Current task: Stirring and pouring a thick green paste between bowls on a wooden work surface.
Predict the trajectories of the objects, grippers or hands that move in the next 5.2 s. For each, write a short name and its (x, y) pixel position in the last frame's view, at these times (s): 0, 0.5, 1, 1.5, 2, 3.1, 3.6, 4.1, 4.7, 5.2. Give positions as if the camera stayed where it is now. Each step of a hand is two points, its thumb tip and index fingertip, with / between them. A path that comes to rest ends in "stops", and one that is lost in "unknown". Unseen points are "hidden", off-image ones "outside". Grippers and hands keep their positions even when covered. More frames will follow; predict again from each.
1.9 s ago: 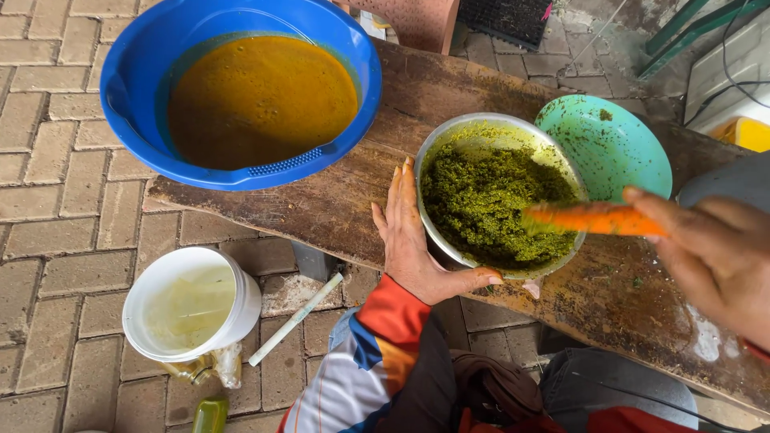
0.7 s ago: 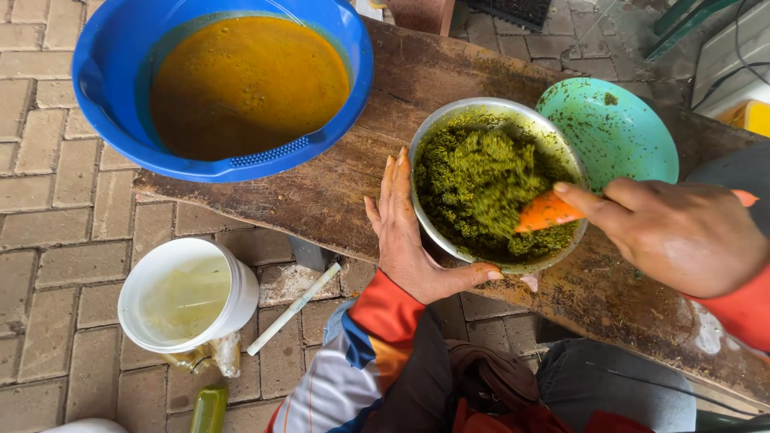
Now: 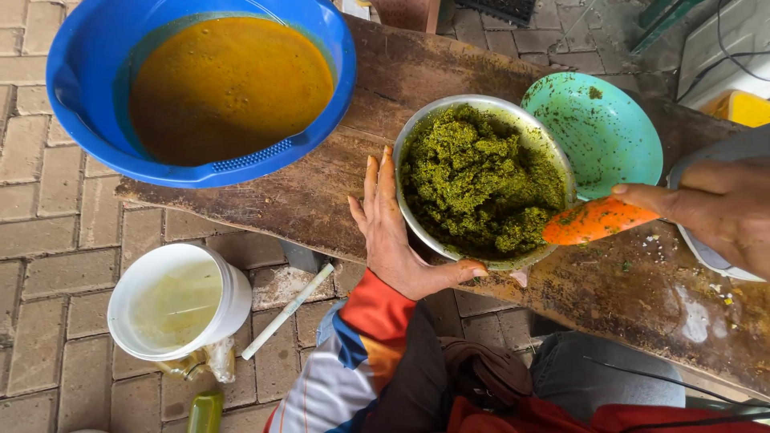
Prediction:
orange plastic spoon: (608, 218) (525, 183) (606, 178) (572, 149) (577, 190) (567, 178) (561, 159) (572, 109) (522, 147) (493, 157)
left hand: (482, 270)/(384, 158) (480, 269)/(386, 157) (481, 268)/(384, 154) (482, 271)/(384, 158) (484, 270)/(385, 155) (482, 272)/(385, 158) (481, 272)/(384, 160) (483, 263)/(364, 172) (510, 208)/(492, 154) (482, 222)/(482, 197)
right hand: (673, 216)/(629, 188) (585, 169)/(522, 156) (672, 178)/(626, 158) (650, 142)/(585, 129) (657, 180)/(581, 168) (600, 188)/(573, 156) (610, 178)/(588, 144) (598, 148)/(578, 150) (553, 182)/(536, 156) (511, 186)/(514, 132)

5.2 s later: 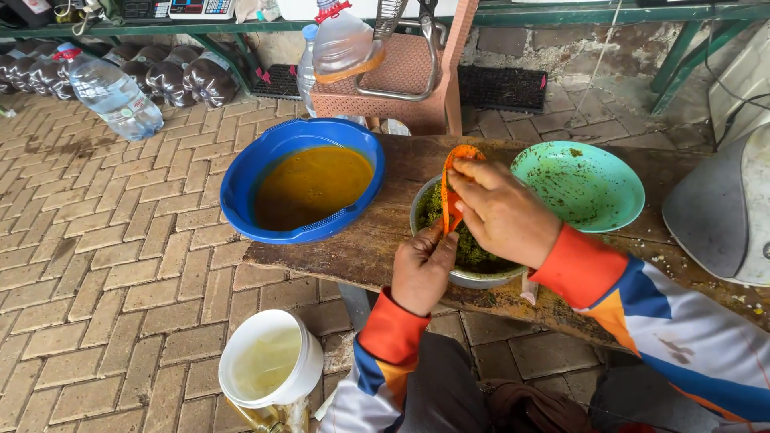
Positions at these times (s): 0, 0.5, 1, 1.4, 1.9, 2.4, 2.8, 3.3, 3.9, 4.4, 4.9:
orange plastic spoon: (452, 192) (467, 193) (448, 191) (460, 201) (460, 208) (465, 218) (440, 207) (447, 222) (445, 191) (542, 165) (635, 269)
left hand: (452, 236)/(454, 221) (458, 237)/(460, 211) (427, 236)/(433, 208) (446, 245)/(441, 208) (423, 257)/(442, 215) (426, 269)/(447, 226) (399, 259)/(422, 224) (412, 261)/(434, 230) (410, 246)/(424, 208) (520, 259)/(516, 221) (407, 254)/(386, 232)
right hand: (458, 205)/(451, 172) (467, 240)/(466, 217) (498, 213)/(497, 204) (481, 232)/(473, 223) (496, 196)/(488, 183) (480, 206)/(480, 198) (509, 209)/(511, 202) (472, 209)/(446, 189) (487, 221)/(469, 206) (533, 199)/(518, 200) (653, 302)/(680, 299)

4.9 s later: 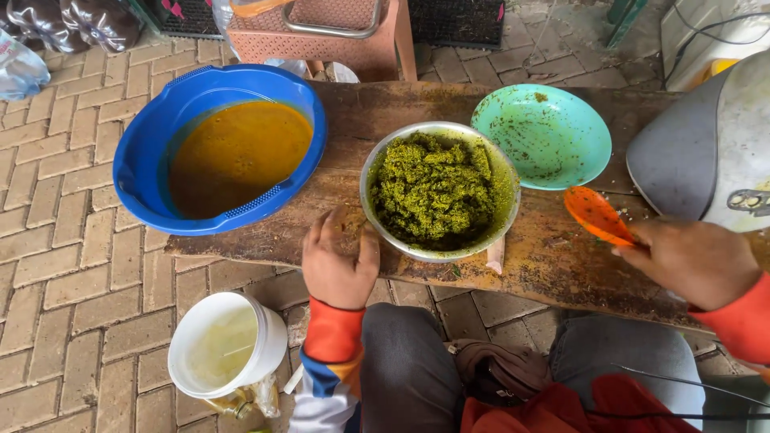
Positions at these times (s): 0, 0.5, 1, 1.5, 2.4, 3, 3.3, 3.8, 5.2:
orange plastic spoon: (604, 223) (562, 215) stops
left hand: (365, 229)/(339, 205) (409, 245)/(345, 194) (423, 245)/(347, 186) (422, 241)/(346, 181) (418, 233)/(340, 177) stops
right hand: (620, 255)/(645, 249) (515, 207)/(522, 152) (414, 205)/(403, 163) (406, 188)/(400, 165) (483, 26)/(437, 81) (414, 185)/(395, 141) (428, 145)/(427, 134) (423, 138)/(434, 123) (453, 126)/(439, 119)

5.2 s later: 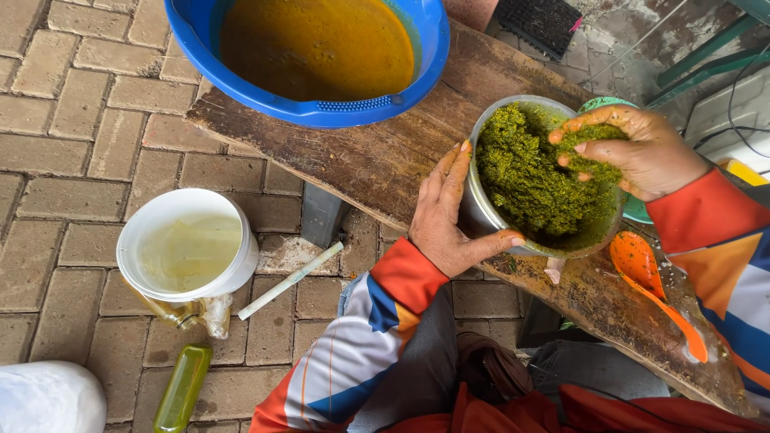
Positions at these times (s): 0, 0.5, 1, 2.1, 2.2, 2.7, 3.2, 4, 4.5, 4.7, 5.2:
orange plastic spoon: (647, 279) (647, 279) (647, 279) (635, 290) (637, 286) (662, 208) (562, 174) (545, 173) (548, 172) (591, 168) (583, 154)
left hand: (516, 245)/(463, 146) (515, 244)/(463, 145) (515, 244)/(463, 144) (510, 257)/(461, 159) (509, 259)/(464, 159) (510, 259)/(464, 161) (513, 255)/(465, 155) (517, 248)/(465, 147) (515, 248)/(463, 149) (514, 251)/(467, 149) (516, 255)/(470, 153)
right hand: (582, 145)/(570, 130) (706, 63)/(578, 96) (641, 122)/(619, 123) (640, 327)/(657, 304) (649, 322)/(658, 297) (692, 242)/(692, 226) (577, 193)/(598, 206) (558, 191)/(594, 210) (566, 195)/(592, 209) (613, 199)/(613, 189) (620, 189)/(621, 180)

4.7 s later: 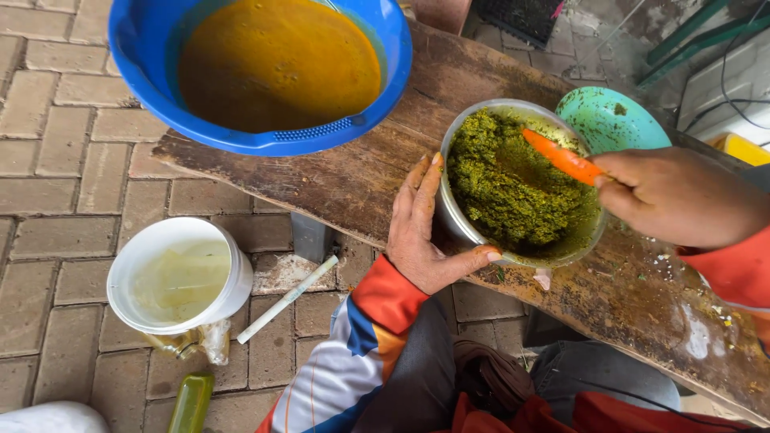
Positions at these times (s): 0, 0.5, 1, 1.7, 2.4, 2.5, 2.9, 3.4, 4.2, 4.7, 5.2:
orange plastic spoon: (570, 162) (561, 150) (501, 146) (494, 160) (534, 169) (528, 170) (524, 171) (519, 154) (544, 211) (522, 215) (518, 210)
left hand: (495, 259)/(435, 160) (497, 263)/(438, 164) (495, 261)/(433, 160) (499, 270)/(425, 158) (504, 272)/(422, 155) (502, 272)/(423, 155) (501, 270)/(424, 156) (503, 274)/(431, 161) stops
right hand: (595, 194)/(594, 183) (599, 184)/(601, 173) (518, 161)/(548, 167) (505, 183)/(538, 195) (548, 185)/(574, 206) (542, 188)/(568, 206) (533, 195)/(556, 210) (539, 167)/(554, 182) (571, 244)/(588, 253) (536, 244)/(563, 260) (545, 250)/(532, 216)

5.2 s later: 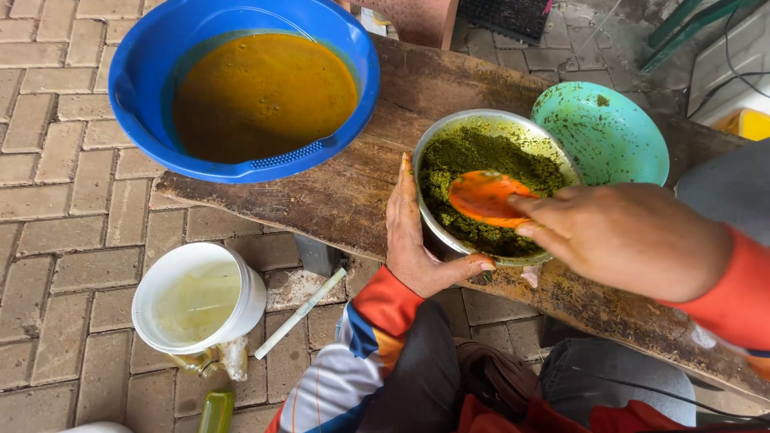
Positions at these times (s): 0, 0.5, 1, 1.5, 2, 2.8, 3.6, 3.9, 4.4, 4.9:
orange plastic spoon: (498, 202) (481, 211) (470, 189) (491, 163) (602, 144) (625, 186) (625, 186) (625, 186) hidden hidden
metal strainer bowl of green paste: (498, 188) (498, 188) (498, 188) (498, 188) (498, 188) (504, 190) (545, 151) (572, 140) (566, 140) (598, 130)
left hand: (488, 268)/(402, 165) (487, 265)/(402, 163) (489, 269)/(403, 162) (492, 269)/(407, 163) (489, 272)/(406, 167) (432, 205)/(415, 170) (447, 173)/(433, 133) (466, 156)/(452, 115) (469, 163)/(451, 115) (500, 154)/(467, 116)
right hand: (526, 237)/(514, 206) (501, 238)/(506, 230) (486, 216)/(509, 223) (513, 190)/(538, 205) (627, 191)/(620, 163) (580, 202)/(569, 199) (640, 156)/(631, 146) (675, 144)/(662, 139) (645, 166)/(634, 134) (667, 180)/(668, 144)

